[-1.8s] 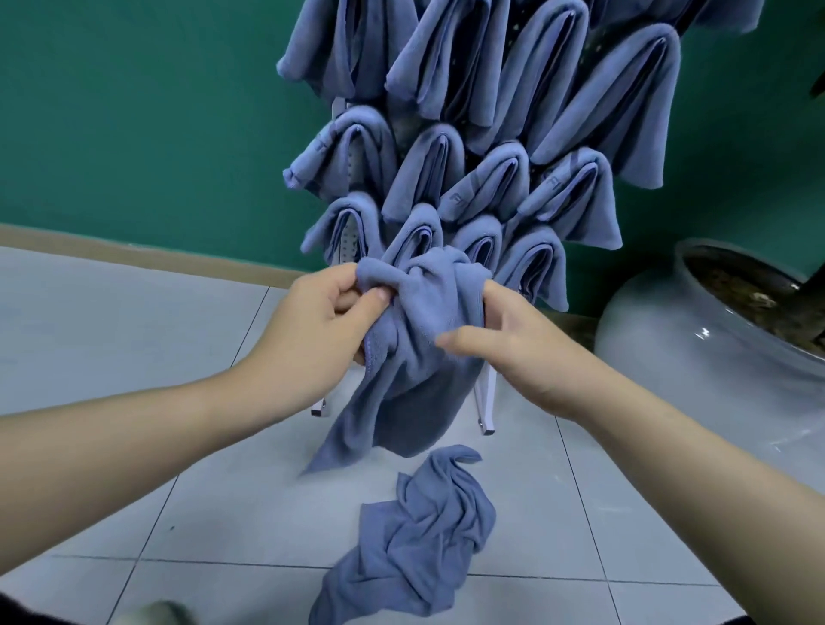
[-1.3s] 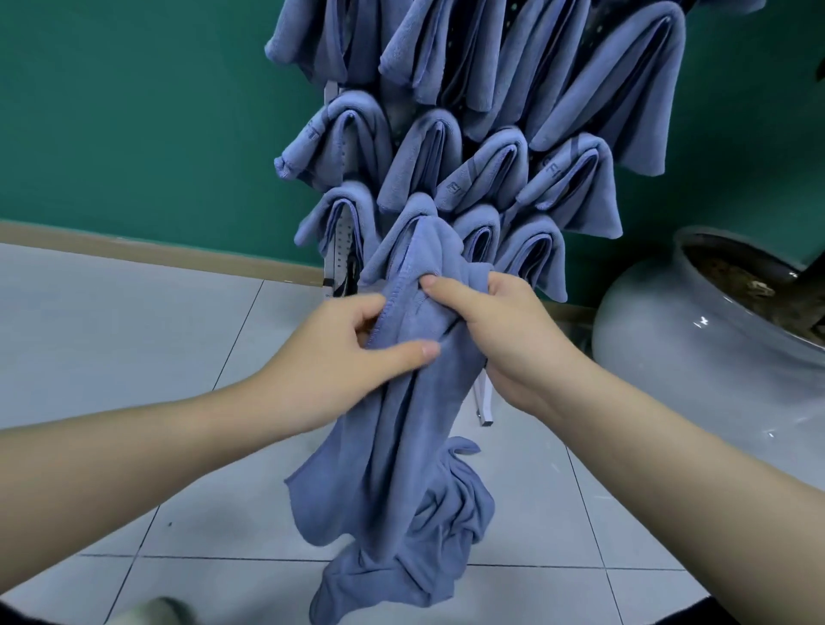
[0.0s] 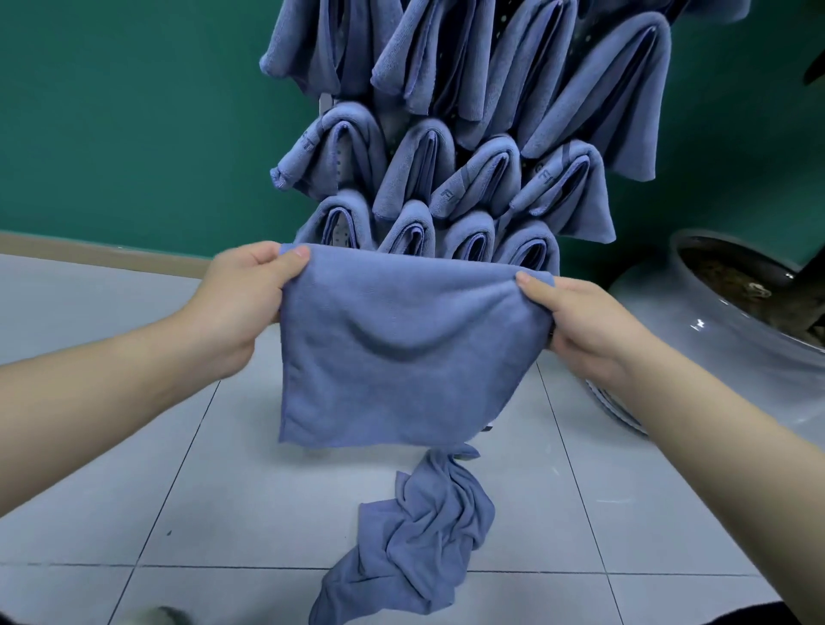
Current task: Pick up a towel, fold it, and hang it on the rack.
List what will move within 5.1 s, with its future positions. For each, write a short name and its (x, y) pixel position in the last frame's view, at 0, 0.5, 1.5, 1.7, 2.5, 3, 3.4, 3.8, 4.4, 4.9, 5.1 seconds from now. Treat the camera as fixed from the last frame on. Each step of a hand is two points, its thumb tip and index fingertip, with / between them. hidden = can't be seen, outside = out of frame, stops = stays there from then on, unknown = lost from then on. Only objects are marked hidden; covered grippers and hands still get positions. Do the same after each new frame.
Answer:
blue microfiber towel: (406, 345) (409, 328) (397, 330) (399, 332) (406, 319) (406, 351) (392, 381) (391, 409) (389, 406) (387, 409) (405, 388)
left hand: (304, 250)/(318, 268) (306, 242)/(327, 249) (291, 235)/(305, 253) (287, 229)/(296, 252) (290, 231)/(264, 224) (296, 281)/(286, 287) (371, 308)/(356, 319) (396, 341)/(400, 345) (395, 348)/(418, 335) (418, 339)/(415, 332) (375, 364)/(338, 355)
right hand: (516, 277)/(498, 287) (520, 286)/(510, 286) (539, 272)/(528, 292) (530, 270)/(525, 300) (539, 256)/(550, 254) (511, 308)/(520, 316) (444, 326)/(441, 332) (413, 336)/(405, 340) (417, 327)/(402, 323) (422, 320)/(404, 326) (458, 295)/(442, 303)

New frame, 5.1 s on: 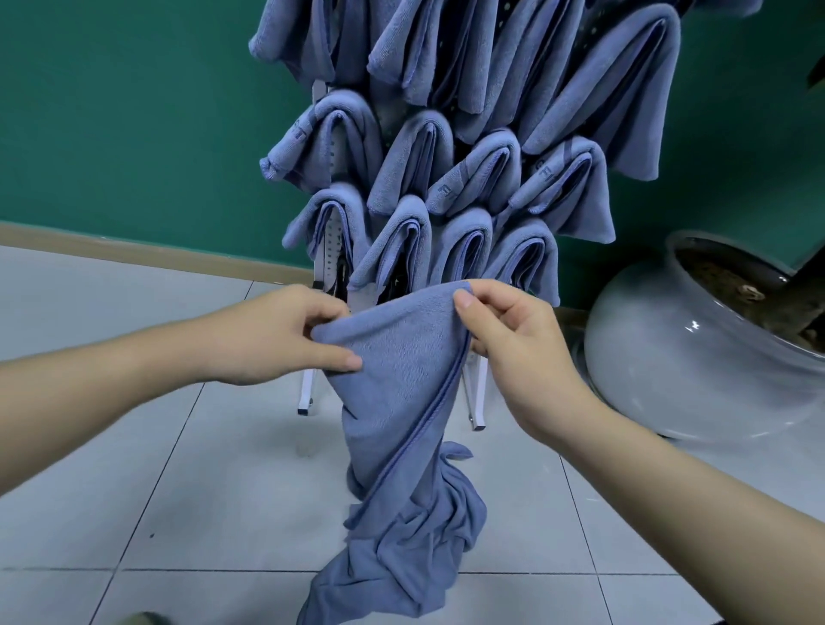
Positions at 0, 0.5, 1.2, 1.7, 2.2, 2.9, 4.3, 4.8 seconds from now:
blue microfiber towel: (400, 393) (412, 345) (385, 314) (379, 355) (388, 348) (410, 347) (439, 318) (494, 274)
left hand: (368, 368)/(329, 358) (384, 328)/(390, 308) (408, 317)/(380, 287) (382, 291)/(371, 285) (387, 315)/(387, 338) (368, 307)/(429, 277) (460, 376)/(447, 348) (419, 372)/(428, 351)
right hand: (457, 297)/(440, 305) (494, 276)/(480, 293) (488, 243)/(463, 259) (417, 314)/(408, 315) (407, 304)/(403, 345) (441, 271)/(433, 314) (496, 196)/(454, 190) (626, 165)/(568, 166)

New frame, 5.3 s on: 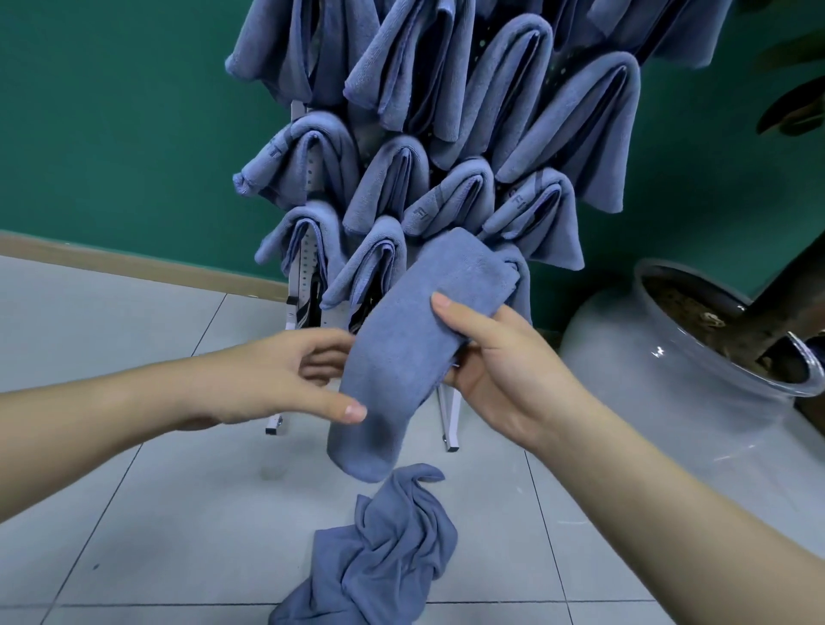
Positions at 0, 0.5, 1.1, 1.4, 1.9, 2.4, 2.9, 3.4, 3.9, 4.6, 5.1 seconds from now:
blue microfiber towel: (410, 341) (350, 360) (340, 399) (354, 403) (472, 343) (477, 300) (451, 299) (440, 310) (436, 317) stops
blue towel with printed logo: (376, 554) (376, 554) (376, 554) (376, 554) (376, 554) (376, 554) (376, 554) (376, 554) (376, 554) (370, 567) (390, 439)
left hand: (358, 423)/(379, 364) (350, 373)/(363, 349) (377, 368)/(388, 349) (397, 345)/(366, 329) (454, 357)/(444, 313) (441, 298)/(445, 286) (415, 299)/(427, 294) (412, 312)/(424, 317) (394, 375)/(385, 373) (383, 458)/(378, 464) (415, 334)/(391, 342)
right hand: (437, 301)/(418, 288) (462, 308)/(452, 304) (388, 374)/(393, 295) (406, 374)/(384, 329) (463, 337)/(460, 324) (467, 308)/(457, 297) (446, 307)/(443, 308) (440, 317)/(432, 310) (427, 384)/(433, 369) (417, 473)/(429, 478) (438, 343)/(455, 362)

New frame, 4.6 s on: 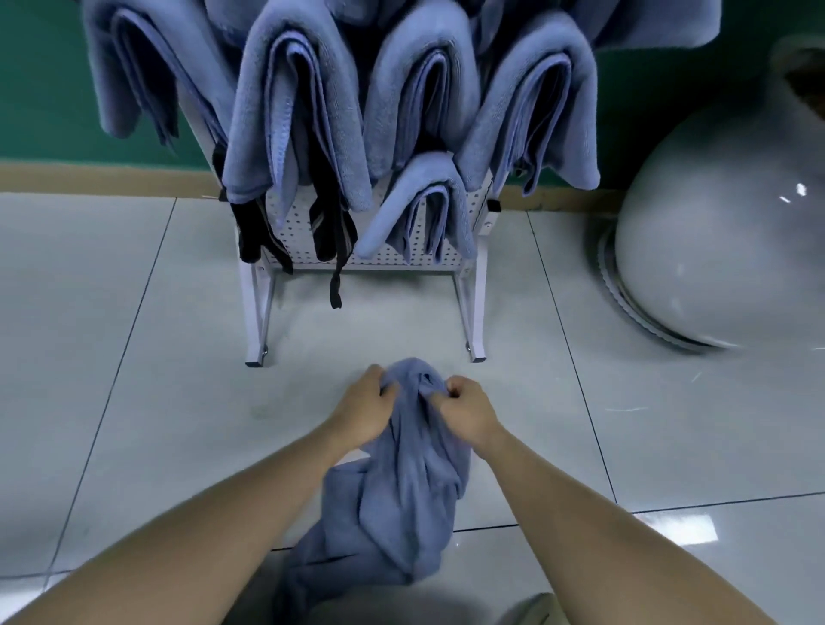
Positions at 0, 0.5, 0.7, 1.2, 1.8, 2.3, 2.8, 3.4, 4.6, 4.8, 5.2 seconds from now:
blue towel with printed logo: (393, 490) (368, 397) (344, 361) (256, 277) (195, 428) (272, 346) (253, 448) (273, 434) (308, 329) (314, 365) (318, 346)
left hand: (388, 385)/(380, 396) (368, 226)/(323, 249) outside/(352, 73) (126, 552)/(222, 323) (68, 225)/(59, 333) (166, 403)/(246, 362) (120, 390)/(250, 297) (190, 357)/(234, 328) (51, 243)/(84, 207) (47, 222)/(69, 232) outside/(75, 204)
right hand: (433, 397)/(448, 406) (412, 240)/(454, 269) (338, 194)/(365, 236) unknown

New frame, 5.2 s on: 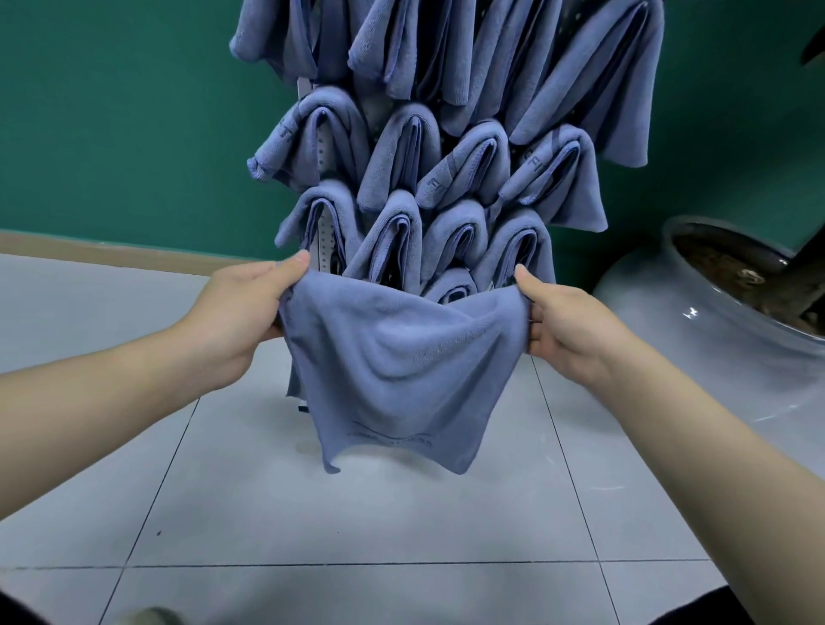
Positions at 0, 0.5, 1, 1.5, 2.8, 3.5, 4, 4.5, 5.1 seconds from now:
blue towel with printed logo: (402, 367) (407, 349) (399, 353) (378, 328) (383, 312) (387, 319) (394, 364) (360, 435) (384, 392)
left hand: (306, 255)/(319, 286) (312, 294)/(324, 281) (299, 273)/(314, 277) (273, 240)/(285, 249) (262, 214)/(279, 235) (262, 228)/(256, 220) (304, 303)/(301, 301) (382, 341)/(386, 339) (375, 346)/(402, 336)
right hand: (507, 270)/(490, 298) (526, 281)/(513, 292) (533, 278)/(519, 296) (515, 293)/(530, 318) (537, 247)/(525, 259) (537, 266)/(548, 255) (490, 311)/(486, 312) (395, 349)/(377, 357) (399, 325)/(387, 346)

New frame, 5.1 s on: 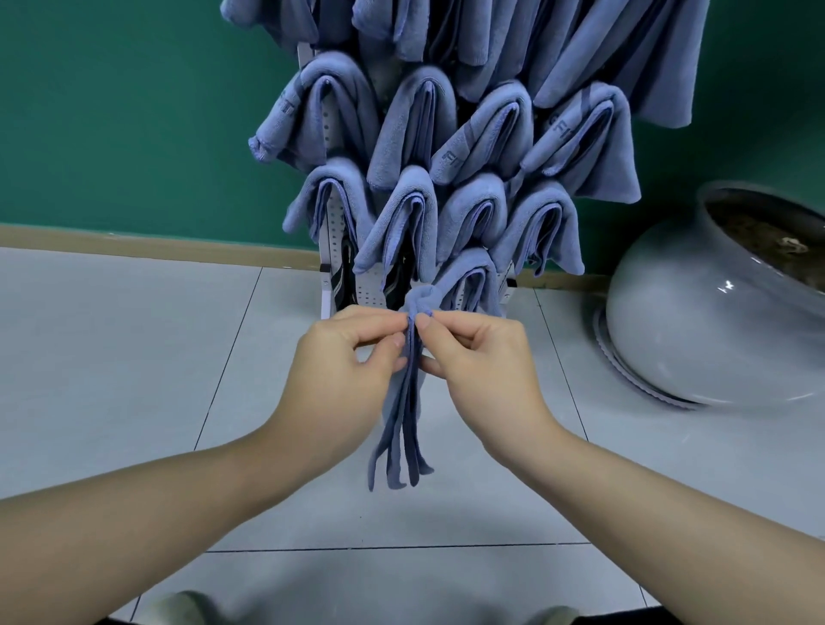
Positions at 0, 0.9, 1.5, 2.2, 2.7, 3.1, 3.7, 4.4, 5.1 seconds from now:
blue towel with printed logo: (406, 387) (428, 373) (426, 361) (401, 364) (384, 378) (420, 355) (397, 377) (418, 328) (497, 255)
left hand: (394, 337)/(424, 327) (398, 347)/(375, 348) (355, 227)/(354, 243) (385, 290)/(352, 299) (392, 317)/(376, 325) (383, 329)/(431, 303) (442, 303)/(451, 313) (432, 330)/(433, 321) (440, 354)/(432, 349)
right hand: (420, 315)/(407, 337) (472, 279)/(477, 313) (463, 248)/(460, 252) (425, 300)/(451, 345) (401, 340)/(385, 362) (434, 303)/(410, 326) (405, 289)/(390, 299) (427, 263)/(411, 276) (591, 107)/(550, 119)

